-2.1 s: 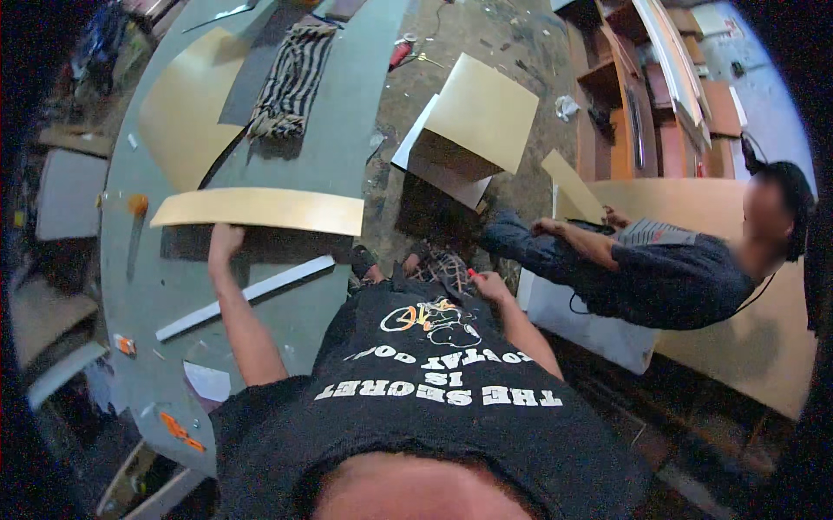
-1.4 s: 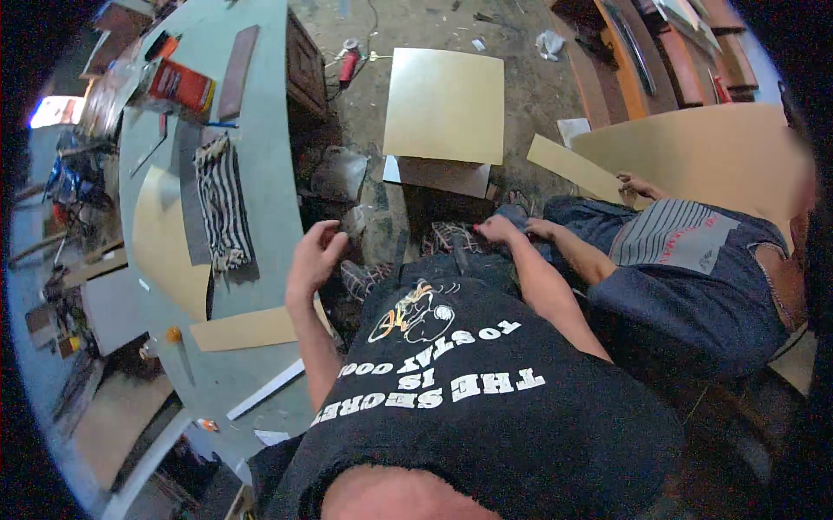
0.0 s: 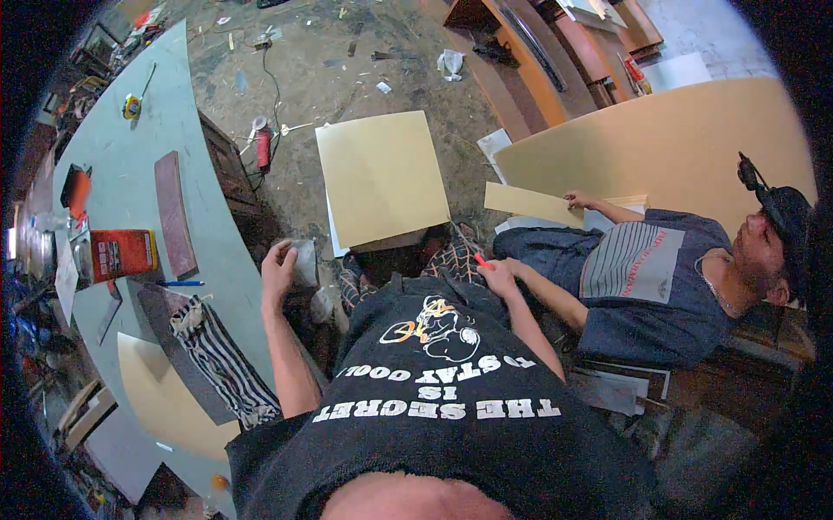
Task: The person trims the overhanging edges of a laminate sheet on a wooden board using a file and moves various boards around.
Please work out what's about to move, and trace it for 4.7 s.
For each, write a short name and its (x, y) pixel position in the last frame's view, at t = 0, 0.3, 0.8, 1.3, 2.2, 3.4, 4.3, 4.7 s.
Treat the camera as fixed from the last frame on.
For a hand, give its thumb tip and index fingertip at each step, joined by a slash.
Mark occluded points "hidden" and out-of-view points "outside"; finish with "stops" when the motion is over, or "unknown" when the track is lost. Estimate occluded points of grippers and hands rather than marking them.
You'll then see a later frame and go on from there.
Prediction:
metal file with red handle: (474, 252) (485, 225) (486, 175) (526, 162) hidden (378, 134) (340, 164) (367, 221)
square board with beige laminate top: (384, 177) (384, 177) (384, 177) (384, 177) (384, 177) (384, 177) (406, 207) (410, 214)
left hand: (294, 250)/(289, 240) (310, 258)/(319, 180) (678, 137)/(688, 131) (711, 113)/(709, 97) (554, 240)/(552, 241) (488, 213)/(480, 231) (372, 225)/(361, 234) (365, 259)/(358, 263)
right hand: (476, 268)/(482, 267) (493, 242)/(500, 241) (497, 179)/(497, 178) (513, 152)/(522, 158) (516, 117)/(521, 121) (395, 113)/(389, 113) (363, 127)/(353, 136) (381, 188)/(378, 183)

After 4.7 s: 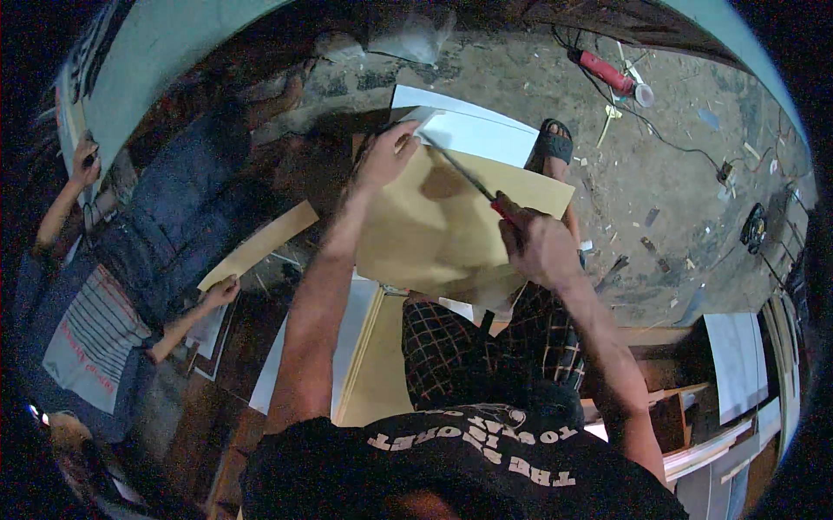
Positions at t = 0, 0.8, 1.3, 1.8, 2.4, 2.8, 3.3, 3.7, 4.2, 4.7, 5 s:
metal file with red handle: (474, 181) (456, 161) (475, 175) (492, 188) (504, 182) (506, 185) (529, 208) (536, 206) (536, 192) (544, 200) (542, 199)
left hand: (416, 141)/(415, 127) (421, 134)/(413, 135) (434, 142)/(429, 141) (451, 153)/(446, 149) (457, 150)/(450, 149) (459, 151)/(453, 148) (484, 165)/(477, 164) (492, 163)/(482, 163) (488, 156)/(481, 155) (498, 166)/(491, 168) (504, 165)/(496, 165)
right hand: (512, 233)/(519, 226) (497, 199)/(498, 200) (521, 218)/(522, 214) (537, 231)/(539, 234) (546, 222)/(549, 222) (549, 230)/(552, 231) (572, 249)/(573, 253) (576, 249)/(577, 248) (579, 228)/(574, 217) (582, 250)/(584, 251) (580, 246)/(585, 248)

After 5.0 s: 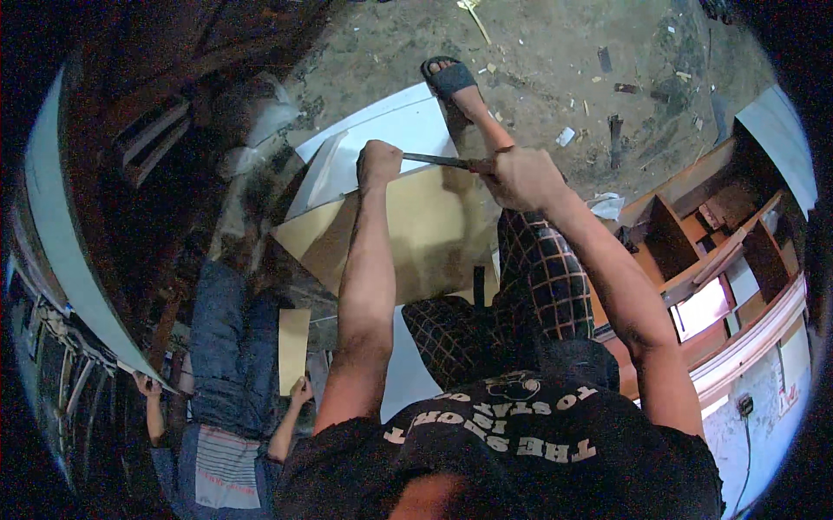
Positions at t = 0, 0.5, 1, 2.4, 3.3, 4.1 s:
metal file with red handle: (446, 161) (459, 174) (442, 159) (425, 140) (429, 161) (463, 134)
square board with beige laminate top: (401, 233) (401, 233) (401, 233) (370, 243) (377, 226) (393, 224)
left hand: (401, 154)/(397, 158) (407, 158)/(407, 161) (385, 147)/(380, 152) (396, 141)/(391, 126) (395, 110)/(403, 116) (390, 92)/(396, 103)
right hand: (505, 185)/(513, 181) (508, 202)/(524, 198) (496, 171)/(500, 164) (479, 185)/(471, 159) (463, 220)/(461, 187) (479, 188)/(475, 163)

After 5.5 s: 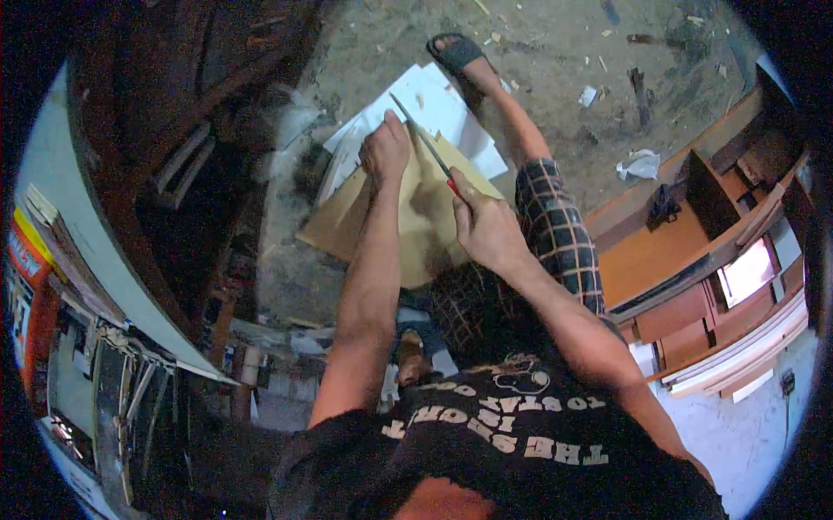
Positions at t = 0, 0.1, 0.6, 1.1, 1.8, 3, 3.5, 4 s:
metal file with red handle: (428, 148) (434, 147) (433, 140) (443, 138) (454, 166) (428, 122) (429, 115) (482, 201)
square board with beige laminate top: (409, 214) (415, 211) (418, 210) (425, 207) (419, 212) (419, 207) (407, 212) (411, 243)
left hand: (396, 108)/(399, 127) (396, 113)/(399, 133) (395, 111)/(399, 136) (395, 109)/(399, 133) (391, 117)/(392, 140) (390, 111)/(394, 137) (381, 116)/(391, 137) (408, 127)/(392, 121)
right hand: (465, 199)/(461, 168) (467, 204)/(463, 171) (458, 198)/(457, 167) (466, 194)/(465, 163) (479, 225)/(476, 192) (452, 187)/(449, 158) (453, 155)/(450, 128) (508, 241)/(503, 217)

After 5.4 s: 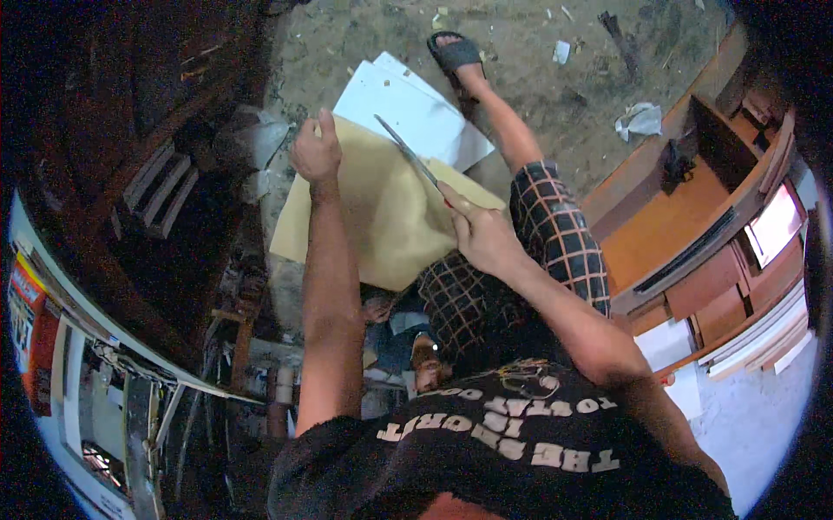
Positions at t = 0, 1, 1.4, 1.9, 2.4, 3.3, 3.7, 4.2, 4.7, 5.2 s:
metal file with red handle: (415, 161) (437, 178) (452, 169) (467, 157) (446, 172) (466, 184) (463, 167) (472, 168) (455, 187) (493, 170)
square board with beige laminate top: (376, 208) (389, 204) (392, 201) (392, 200) (379, 209) (379, 206) (368, 202) (372, 197) (358, 205) (357, 199)
left hand: (328, 110)/(320, 126) (342, 96)/(329, 102) (415, 125)/(391, 140) (409, 125)/(387, 138) (393, 124)/(373, 139) (422, 138)/(400, 147) (410, 135)/(390, 146) (408, 137)/(390, 147) (393, 135)/(377, 147) (388, 126)/(370, 139)
right hand: (456, 208)/(445, 189) (481, 240)/(469, 209) (484, 220)/(473, 194) (490, 211)/(479, 186) (478, 225)/(468, 202) (499, 234)/(489, 207) (488, 214)/(477, 190) (488, 226)/(482, 201) (490, 240)/(479, 215) (515, 235)/(508, 209)

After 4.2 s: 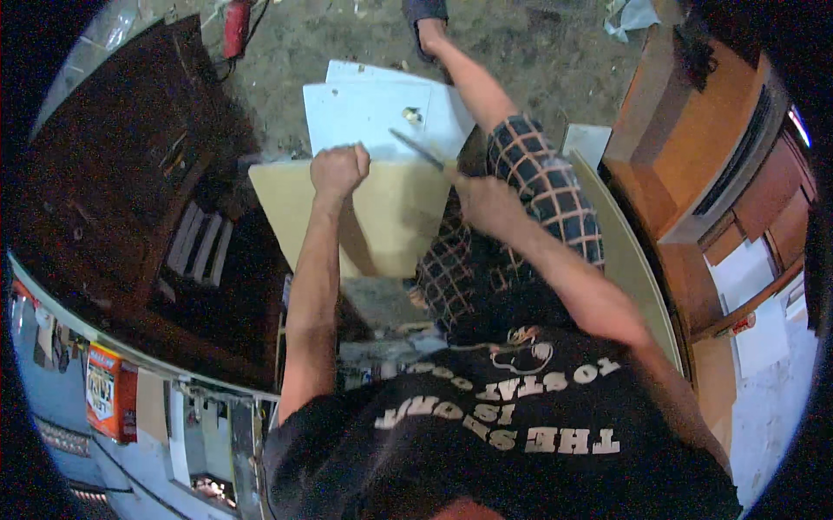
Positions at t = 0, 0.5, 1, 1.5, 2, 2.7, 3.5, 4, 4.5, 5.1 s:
metal file with red handle: (424, 153) (415, 179) (438, 149) (462, 147) (462, 137) (390, 80) (161, 166) (209, 193) (236, 253) (295, 255)
square board with beige laminate top: (350, 217) (342, 229) (340, 223) (344, 219) (318, 241) (350, 323) (350, 323) (364, 260) (390, 285) (371, 267)
left hand: (355, 152)/(346, 167) (342, 156)/(335, 172) (331, 151)/(325, 169) (333, 150)/(326, 167) (415, 188)/(403, 166) (463, 241)/(461, 229) (429, 161)/(435, 154) (373, 122)/(381, 113) (437, 165)/(439, 164) (415, 173)/(420, 163)
right hand: (465, 204)/(451, 181) (471, 218)/(451, 196) (489, 206)/(473, 181) (488, 197)/(478, 170) (478, 175)/(474, 149) (436, 77)/(434, 72) (164, 149)/(164, 149) (212, 175)/(206, 173) (240, 232)/(228, 224) (288, 246)/(289, 248)

